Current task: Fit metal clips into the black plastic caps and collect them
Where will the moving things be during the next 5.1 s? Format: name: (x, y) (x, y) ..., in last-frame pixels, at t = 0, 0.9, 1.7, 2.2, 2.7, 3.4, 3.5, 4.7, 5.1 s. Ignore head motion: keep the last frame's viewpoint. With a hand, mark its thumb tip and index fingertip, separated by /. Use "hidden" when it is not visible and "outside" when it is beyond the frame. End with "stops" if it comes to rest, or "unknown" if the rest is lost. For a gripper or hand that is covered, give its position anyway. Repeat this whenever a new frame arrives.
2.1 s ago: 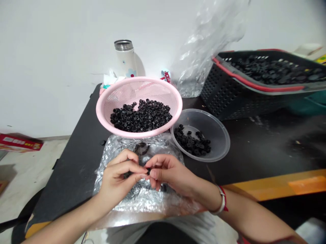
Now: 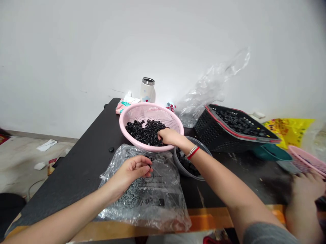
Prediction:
black plastic ring cap: hidden (158, 167) (155, 175) (155, 177) (155, 180) (155, 180) (154, 181) (156, 179) (157, 175)
left hand: (152, 165)/(151, 164) (153, 169)/(153, 168) (155, 178)/(149, 171) (154, 178)/(158, 170) (157, 184)/(158, 179) (153, 180)/(157, 186) (154, 180)/(157, 186) (156, 181)/(158, 181) (155, 174)/(153, 173)
right hand: (163, 139)/(160, 139) (158, 169)/(158, 164) (156, 176)/(152, 173) (155, 179)/(153, 175) (155, 181)/(155, 175) (154, 181)/(151, 178) (154, 181)/(151, 178) (155, 180)/(151, 175) (157, 176)/(153, 172)

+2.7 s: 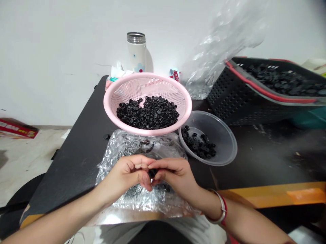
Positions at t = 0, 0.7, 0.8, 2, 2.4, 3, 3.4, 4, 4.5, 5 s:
small black plastic cap: (151, 174) (151, 174) (151, 173) (151, 172) (153, 166) (151, 168) (150, 168) (150, 163) stops
black plastic ring cap: (153, 173) (153, 172) (152, 173) (153, 171) (155, 166) (153, 167) (153, 168) (155, 164) stops
left hand: (155, 177)/(158, 169) (151, 172)/(156, 178) (152, 171)/(156, 177) (154, 173)/(157, 173) (152, 165)/(152, 162) (153, 169)/(149, 165) (154, 169)/(150, 166) (152, 165)/(151, 157) (153, 168)/(152, 159) (153, 170)/(151, 161)
right hand: (152, 174)/(151, 168) (151, 175)/(148, 170) (150, 174)/(148, 170) (152, 174)/(147, 167) (155, 167)/(149, 164) (155, 166)/(147, 162) (156, 167)/(148, 161) (156, 165)/(152, 161) (154, 169)/(152, 164) (153, 171)/(153, 161)

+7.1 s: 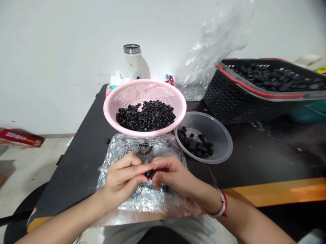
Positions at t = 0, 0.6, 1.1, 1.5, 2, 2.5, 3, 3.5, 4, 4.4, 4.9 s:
small black plastic cap: (149, 174) (149, 172) (159, 158) (164, 149) stops
black plastic ring cap: (151, 174) (151, 172) (159, 158) (164, 149) stops
left hand: (146, 175)/(155, 164) (147, 173)/(155, 162) (136, 150)/(142, 148) (141, 160)/(146, 160) (139, 166)/(143, 169) (140, 161)/(143, 165) (138, 157)/(143, 162) (138, 158)/(144, 162) (141, 160)/(147, 157) (143, 167)/(146, 166) (139, 157)/(138, 162)
right hand: (147, 181)/(150, 181) (149, 176)/(145, 177) (175, 153)/(164, 144) (178, 142)/(170, 136) (188, 144)/(182, 139) (187, 142)/(186, 142) (188, 138)/(185, 138) (153, 168)/(149, 168) (148, 171)/(149, 173) (148, 172)/(150, 175) (150, 172)/(150, 170)

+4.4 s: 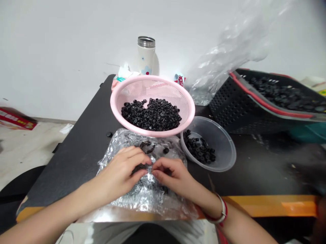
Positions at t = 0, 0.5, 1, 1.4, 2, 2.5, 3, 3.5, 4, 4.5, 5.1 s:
small black plastic cap: hidden (155, 166) (158, 162) (156, 166) (155, 166) (157, 160) (160, 162) (160, 163) (160, 162) (159, 162) (162, 164)
small metal clip: hidden (147, 160) (149, 162) (151, 166) hidden hidden hidden hidden hidden hidden hidden
black plastic ring cap: hidden hidden hidden hidden hidden hidden (154, 137) (149, 159) (152, 157) (156, 161) (159, 162)
left hand: (146, 166)/(149, 166) (144, 156)/(142, 161) (146, 157)/(144, 161) (148, 165)/(147, 167) (147, 164)/(149, 155) (150, 124)/(145, 124) (153, 138)/(148, 139) (152, 163)/(139, 165) (156, 162)/(153, 154) (157, 167)/(159, 158) (158, 167)/(162, 159)
right hand: (152, 172)/(152, 175) (151, 172)/(151, 170) (156, 167)/(155, 159) (154, 171)/(151, 163) (153, 171)/(147, 163) (154, 166)/(151, 158) (158, 168)/(153, 159) (158, 168)/(152, 159) (158, 167)/(159, 160) (158, 166)/(159, 161) (161, 167)/(163, 166)

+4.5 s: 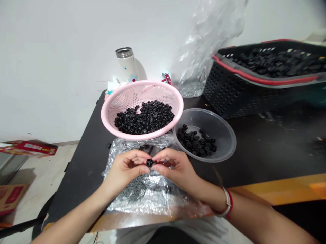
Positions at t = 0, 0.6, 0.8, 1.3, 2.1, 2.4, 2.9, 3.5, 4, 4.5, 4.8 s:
small black plastic cap: (152, 163) (154, 165) (153, 164) (152, 165) (153, 173) (154, 175) (159, 157) (168, 156) stops
black plastic ring cap: (149, 163) (151, 163) (150, 162) (150, 163) (151, 173) (152, 175) (159, 157) (168, 156) stops
left hand: (151, 168)/(152, 159) (152, 168)/(155, 160) (152, 168)/(155, 160) (154, 167)/(156, 160) (153, 175)/(158, 164) (153, 178)/(158, 167) (143, 156)/(148, 151) (142, 161)/(146, 158) (142, 161)/(145, 162) (141, 157)/(144, 159) (140, 156)/(144, 159)
right hand: (152, 167)/(152, 163) (151, 168)/(156, 166) (154, 166)/(153, 167) (153, 168)/(153, 165) (149, 179)/(156, 182) (149, 177)/(153, 183) (161, 161)/(152, 156) (183, 137)/(177, 129) (193, 141)/(186, 137) (192, 136)/(187, 135) (176, 148)/(173, 142)

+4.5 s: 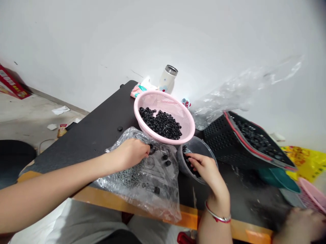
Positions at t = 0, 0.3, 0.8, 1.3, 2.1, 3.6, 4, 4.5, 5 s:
small black plastic cap: hidden (188, 158) (162, 164) (159, 168) hidden hidden hidden (163, 165) (162, 168)
left hand: (146, 153)/(146, 156) (147, 151)/(148, 155) (159, 158)/(156, 159) (160, 163)/(157, 164) (160, 166)/(156, 169) (141, 157)/(140, 159) (156, 165)/(152, 168) (158, 160)/(154, 162) (157, 164)/(154, 168)
right hand: (191, 157)/(185, 155) (186, 160)/(183, 154) (157, 167)/(158, 163) (156, 169)/(155, 168) (161, 171)/(159, 173) (161, 170)/(159, 172) (160, 170)/(157, 173) (158, 167)/(160, 163) (157, 170)/(161, 170)

